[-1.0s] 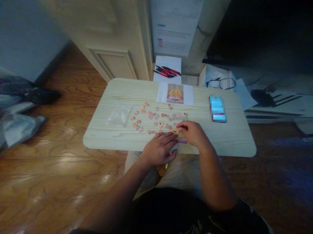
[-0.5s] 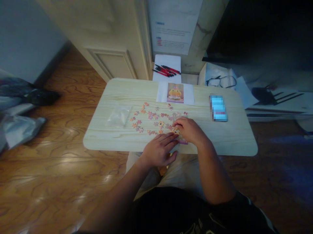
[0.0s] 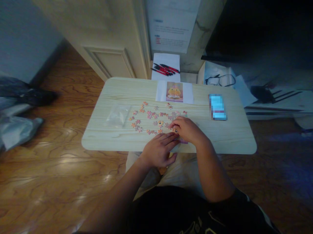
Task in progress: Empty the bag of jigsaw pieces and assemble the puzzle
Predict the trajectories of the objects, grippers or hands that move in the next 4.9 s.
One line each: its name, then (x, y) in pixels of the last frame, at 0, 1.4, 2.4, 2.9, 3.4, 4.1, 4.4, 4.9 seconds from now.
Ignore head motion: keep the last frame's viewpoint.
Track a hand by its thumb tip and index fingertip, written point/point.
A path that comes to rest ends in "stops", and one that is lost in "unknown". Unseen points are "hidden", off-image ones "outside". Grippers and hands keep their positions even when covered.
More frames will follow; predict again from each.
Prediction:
pink jigsaw piece: (171, 127) (175, 128) (178, 124) (175, 127) stops
right hand: (175, 126)/(170, 128) (177, 127)/(174, 129) (182, 124)/(177, 125) (179, 127)/(175, 128) stops

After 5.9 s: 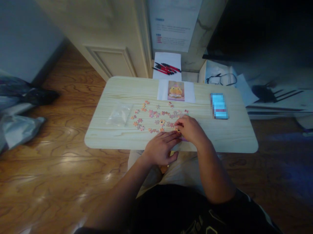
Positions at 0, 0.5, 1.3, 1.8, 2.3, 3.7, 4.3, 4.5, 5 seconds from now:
left hand: (177, 154)/(183, 140) (177, 154)/(183, 141) (177, 154)/(182, 141) (177, 153)/(182, 141) (176, 154)/(182, 140) (173, 141)/(175, 135) (174, 140)/(176, 135) stops

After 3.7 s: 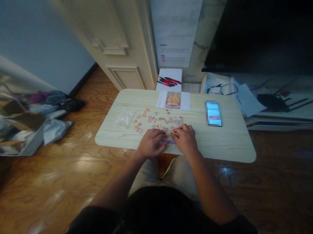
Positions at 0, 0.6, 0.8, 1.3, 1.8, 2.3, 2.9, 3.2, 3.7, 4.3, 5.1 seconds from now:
right hand: (173, 134)/(173, 131) (175, 135)/(174, 131) (174, 135)/(171, 131) (176, 134)/(172, 132) (176, 135)/(175, 134) (178, 136)/(174, 131) (177, 134)/(175, 132) (179, 134)/(177, 133) (181, 136)/(177, 135) (185, 135)/(183, 135) (189, 134)/(183, 131)

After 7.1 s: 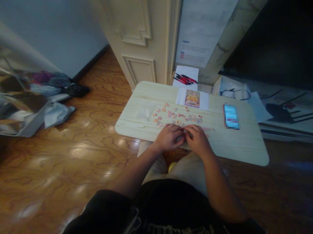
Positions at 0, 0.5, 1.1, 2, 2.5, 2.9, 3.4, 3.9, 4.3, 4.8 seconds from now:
pink and orange jigsaw piece: (160, 125) (160, 124) (159, 122) (195, 129) (195, 127) (194, 123) (198, 122) (207, 124) (210, 124) hidden
left hand: (184, 139)/(185, 136) (156, 126)/(156, 123) (157, 124)/(158, 123) (194, 131)/(192, 131) (189, 127)/(191, 126) (193, 144)/(197, 138) (193, 144)/(196, 138) (193, 144)/(196, 138) (194, 145)/(196, 139) (191, 145)/(194, 141)
right hand: (187, 134)/(182, 130) (191, 132)/(186, 129) (206, 131)/(202, 127) (199, 130)/(195, 129) (198, 129)/(194, 127) (196, 125)/(193, 123) (201, 124)/(197, 122) (209, 125)/(206, 123) (212, 125)/(209, 124) (192, 120)/(189, 118)

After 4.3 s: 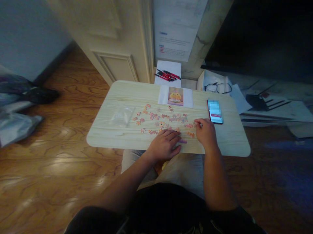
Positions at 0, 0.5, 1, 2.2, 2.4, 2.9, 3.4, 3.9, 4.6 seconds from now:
orange-yellow jigsaw piece: (145, 112) (145, 112) (145, 112) (145, 112) (145, 112) (145, 112) (146, 110) (183, 116) (181, 125)
left hand: (180, 148)/(182, 140) (177, 148)/(179, 144) (139, 135)/(140, 131) (145, 143)/(148, 133) (145, 143)/(148, 132) (144, 143)/(147, 133) (147, 129)/(146, 116) (169, 146)/(173, 141) (180, 152)/(184, 141)
right hand: (198, 124)/(194, 122) (176, 120)/(173, 119) (161, 125)/(157, 124) (155, 134)/(154, 133) (154, 134)/(154, 132) (151, 115)/(146, 113) (147, 109)/(145, 108) (185, 119)/(181, 116) (185, 127)/(180, 124)

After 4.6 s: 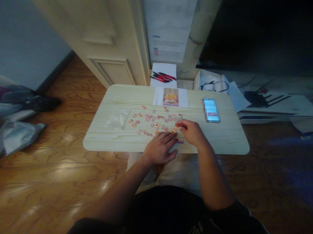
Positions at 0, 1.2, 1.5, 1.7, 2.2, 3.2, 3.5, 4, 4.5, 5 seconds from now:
left hand: (176, 152)/(180, 142) (176, 156)/(181, 142) (176, 155)/(180, 142) (176, 155)/(180, 142) (161, 132)/(164, 127) (155, 128)/(155, 126) (161, 133)/(163, 131) (168, 144)/(173, 138) stops
right hand: (180, 127)/(175, 124) (177, 128)/(173, 128) (175, 128)/(172, 129) (175, 128)/(172, 129) (180, 130)/(178, 129) (174, 129)/(172, 127) (178, 131)/(173, 130) (177, 132)/(175, 130) (174, 133)/(172, 130) (178, 131)/(171, 129)

